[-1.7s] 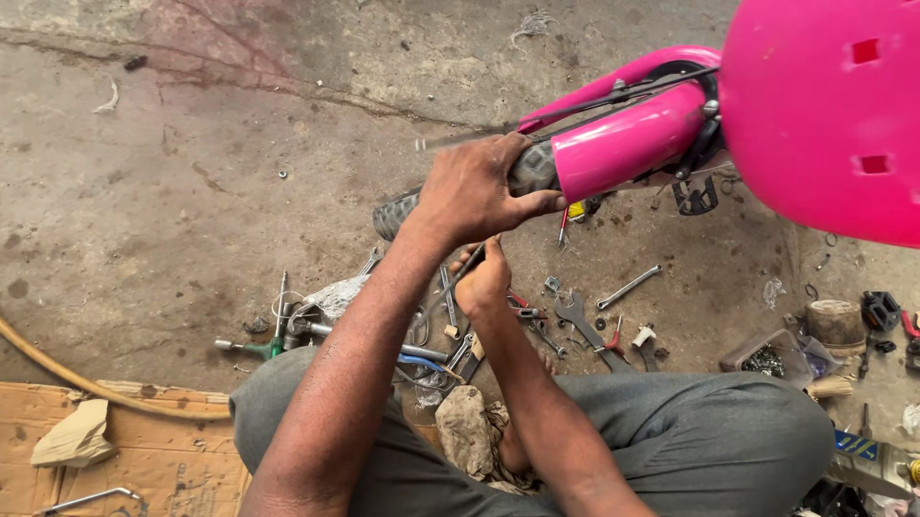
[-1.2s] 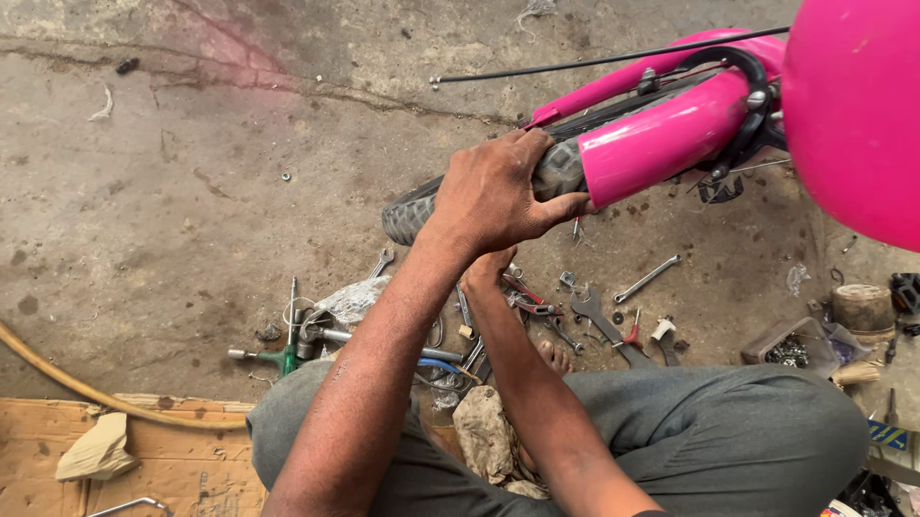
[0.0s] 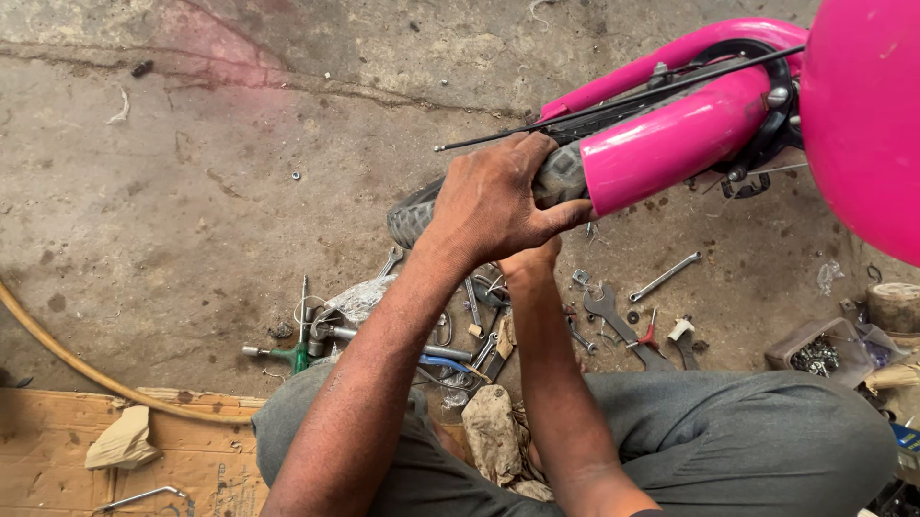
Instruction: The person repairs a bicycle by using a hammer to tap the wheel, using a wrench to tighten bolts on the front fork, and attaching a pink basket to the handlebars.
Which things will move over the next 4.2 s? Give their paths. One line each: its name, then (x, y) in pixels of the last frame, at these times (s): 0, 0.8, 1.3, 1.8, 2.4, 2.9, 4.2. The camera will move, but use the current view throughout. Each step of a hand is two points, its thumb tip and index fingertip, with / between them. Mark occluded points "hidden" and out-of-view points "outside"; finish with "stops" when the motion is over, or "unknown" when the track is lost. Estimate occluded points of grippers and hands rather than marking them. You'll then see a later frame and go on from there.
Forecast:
pink children's bicycle with basket: (755, 112) (749, 113) (755, 111) (747, 109) (742, 97) (740, 105) (719, 93)
left hand: (589, 214)/(545, 156) (590, 214)/(550, 146) (585, 234)/(548, 159) (580, 240)/(541, 170) (588, 220)/(545, 155) (584, 221)/(546, 154) (560, 214)/(527, 159)
right hand: (566, 189)/(524, 159) (515, 212)/(489, 194) (493, 235)/(487, 209) (531, 216)/(504, 204) (498, 212)/(486, 202) (487, 216)/(474, 209) (502, 195)/(485, 176)

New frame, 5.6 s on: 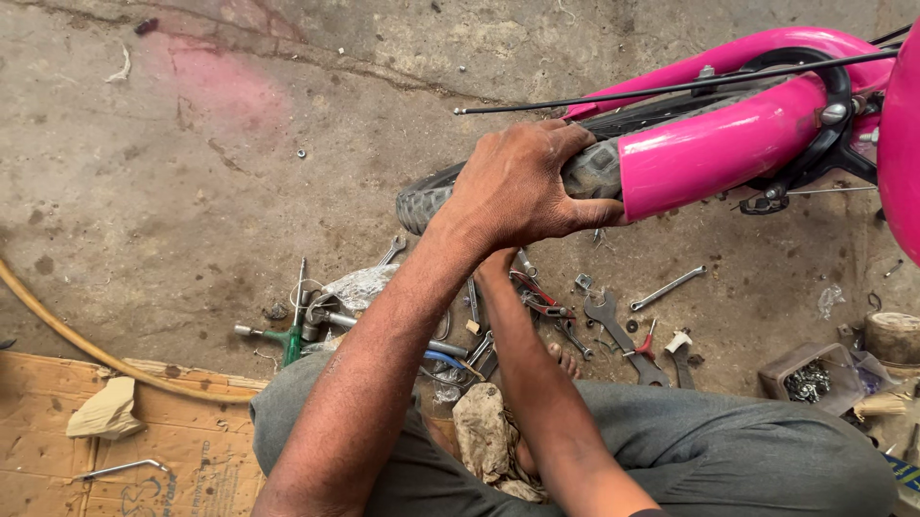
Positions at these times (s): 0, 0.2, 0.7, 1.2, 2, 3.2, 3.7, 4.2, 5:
pink children's bicycle with basket: (791, 122) (790, 127) (811, 129) (804, 127) (810, 112) (818, 114) (827, 118) (821, 107) (823, 116)
flat black double-ended wrench: hidden hidden (503, 311) (581, 241) (674, 267) stops
silver ring spanner: (526, 264) (526, 264) (526, 264) (526, 264) (565, 257) (592, 286) (770, 267) hidden hidden
left hand: (620, 222)/(582, 150) (624, 220)/(583, 144) (637, 205)/(595, 138) (615, 154)/(565, 114) (608, 135)/(558, 115) (638, 148)/(568, 120) (648, 156)/(574, 129) (628, 149)/(571, 125) (633, 154)/(583, 118)
right hand: (498, 205)/(492, 195) (508, 209)/(502, 199) (530, 259)/(523, 255) (578, 253)/(583, 247) (551, 246)/(560, 239) (582, 243)/(568, 238) (731, 207)/(696, 198) (656, 176)/(657, 168) (489, 240)/(469, 227)

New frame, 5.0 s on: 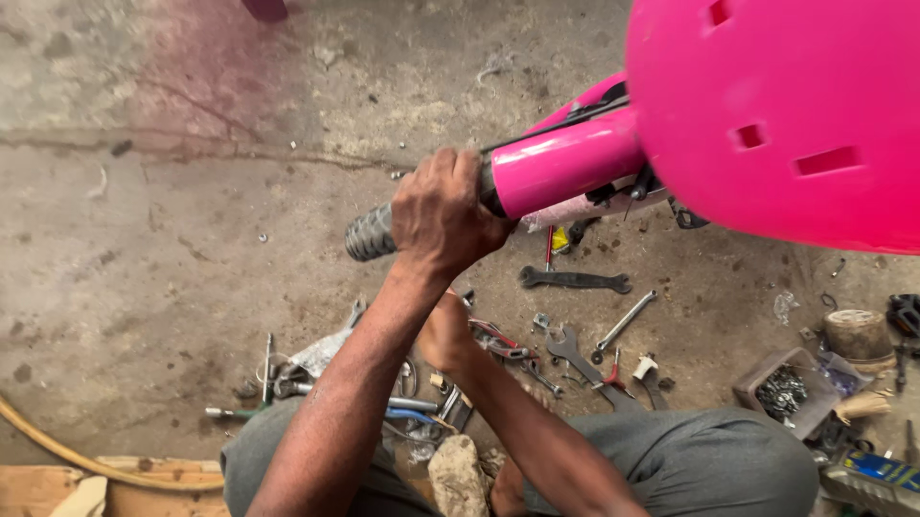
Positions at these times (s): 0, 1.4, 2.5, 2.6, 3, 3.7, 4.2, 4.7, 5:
pink children's bicycle with basket: (640, 141) (625, 184) (620, 190) (612, 184) (621, 177) (626, 171) (639, 179) (626, 182) (622, 178)
silver ring spanner: hidden (524, 283) hidden hidden (532, 260) (563, 251) (561, 258) (535, 264) (534, 261)
left hand: (511, 189)/(468, 166) (499, 235)/(473, 202) (473, 235)/(461, 211) (480, 230)/(466, 205) (485, 221)/(468, 206) (482, 226)/(461, 203) (489, 221)/(467, 200) (486, 229)/(466, 199) (480, 225)/(459, 201)
right hand: (428, 282)/(412, 273) (527, 283)/(527, 276) (538, 247)/(540, 238) (529, 236)/(531, 230) (539, 259)/(531, 261) (580, 250)/(571, 242) (542, 228)/(539, 223) (547, 265)/(539, 259) (543, 261)/(542, 260)

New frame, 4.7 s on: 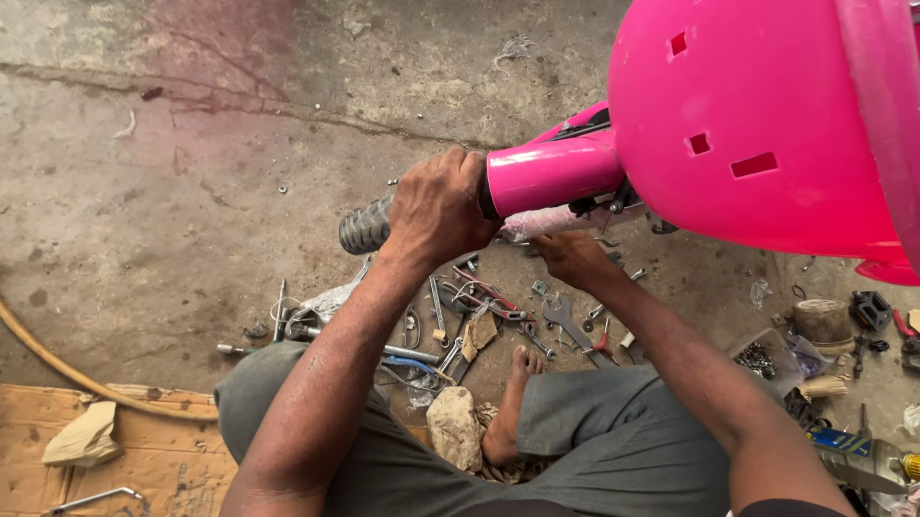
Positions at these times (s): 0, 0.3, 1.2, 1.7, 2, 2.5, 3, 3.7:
pink children's bicycle with basket: (625, 158) (622, 155) (648, 174) (704, 172) (697, 161) (681, 152) (687, 162) (649, 151)
silver ring spanner: (535, 244) (537, 243) hidden hidden hidden hidden hidden (528, 352)
left hand: (496, 196)/(480, 167) (491, 193)/(473, 169) (522, 248)/(500, 226) (595, 309)/(562, 274) (587, 296)/(576, 276) (596, 313)/(564, 246) (581, 328)/(558, 262) (484, 185)/(468, 121)
right hand: (544, 250)/(536, 245) (541, 245)/(540, 244) (539, 310)/(541, 302) (626, 221)/(615, 217) (623, 224)/(612, 218) (608, 226)/(598, 220) (601, 221)/(593, 216) (524, 309)/(524, 301)

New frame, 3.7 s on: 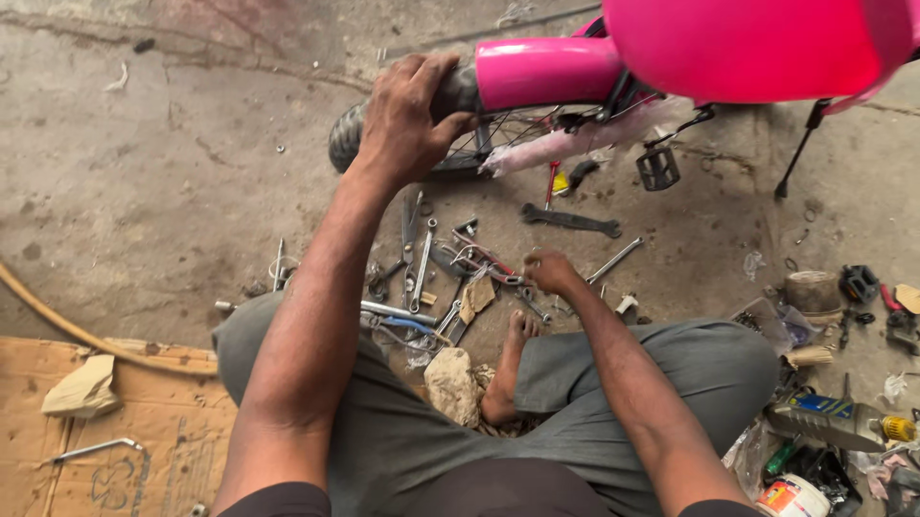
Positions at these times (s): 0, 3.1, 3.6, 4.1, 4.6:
pink children's bicycle with basket: (632, 79) (578, 62) (640, 91) (675, 87) (661, 97)
hammer with wooden handle: hidden (716, 428) (904, 391) (459, 246) (446, 254)
long clear plastic wrapper: hidden (692, 471) (804, 470) (573, 391) (438, 338)
left hand: (472, 122)/(454, 54) (483, 139)/(478, 61) (521, 119)/(491, 57) (516, 94)/(503, 52) (512, 117)/(504, 67)
right hand: (524, 267)/(523, 259) (716, 415)/(710, 422) (840, 395)/(873, 363) (447, 231)/(451, 240) (435, 239)/(435, 245)

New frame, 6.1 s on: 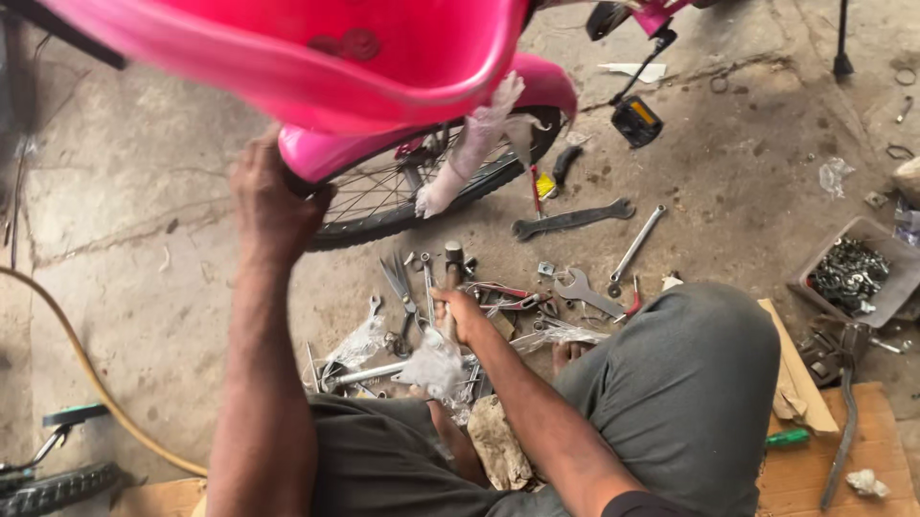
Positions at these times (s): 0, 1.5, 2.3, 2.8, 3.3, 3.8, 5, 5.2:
pink children's bicycle with basket: (446, 93) (435, 76) (447, 95) (479, 76) (533, 7) (471, 12) (504, 98) (505, 100)
hammer with wooden handle: (451, 292) (471, 269) (449, 288) (448, 308) (452, 329) (330, 291) (409, 229) (411, 221)
long clear plastic wrapper: (436, 366) (442, 332) (451, 366) (459, 372) (466, 362) (411, 394) (480, 345) hidden
left hand: (327, 188)/(293, 143) (323, 167)/(303, 136) (331, 186)/(298, 135) (352, 217)/(314, 188) (477, 237)/(426, 212) (306, 219)/(292, 236) (411, 210)/(428, 227) (403, 211)/(418, 220)
right hand: (429, 289)/(435, 296) (452, 278)/(454, 283) (435, 295)/(441, 292) (438, 316)/(444, 314) (447, 341)/(451, 323) (351, 359)/(344, 307) (504, 254)/(549, 194) (498, 253)/(549, 190)

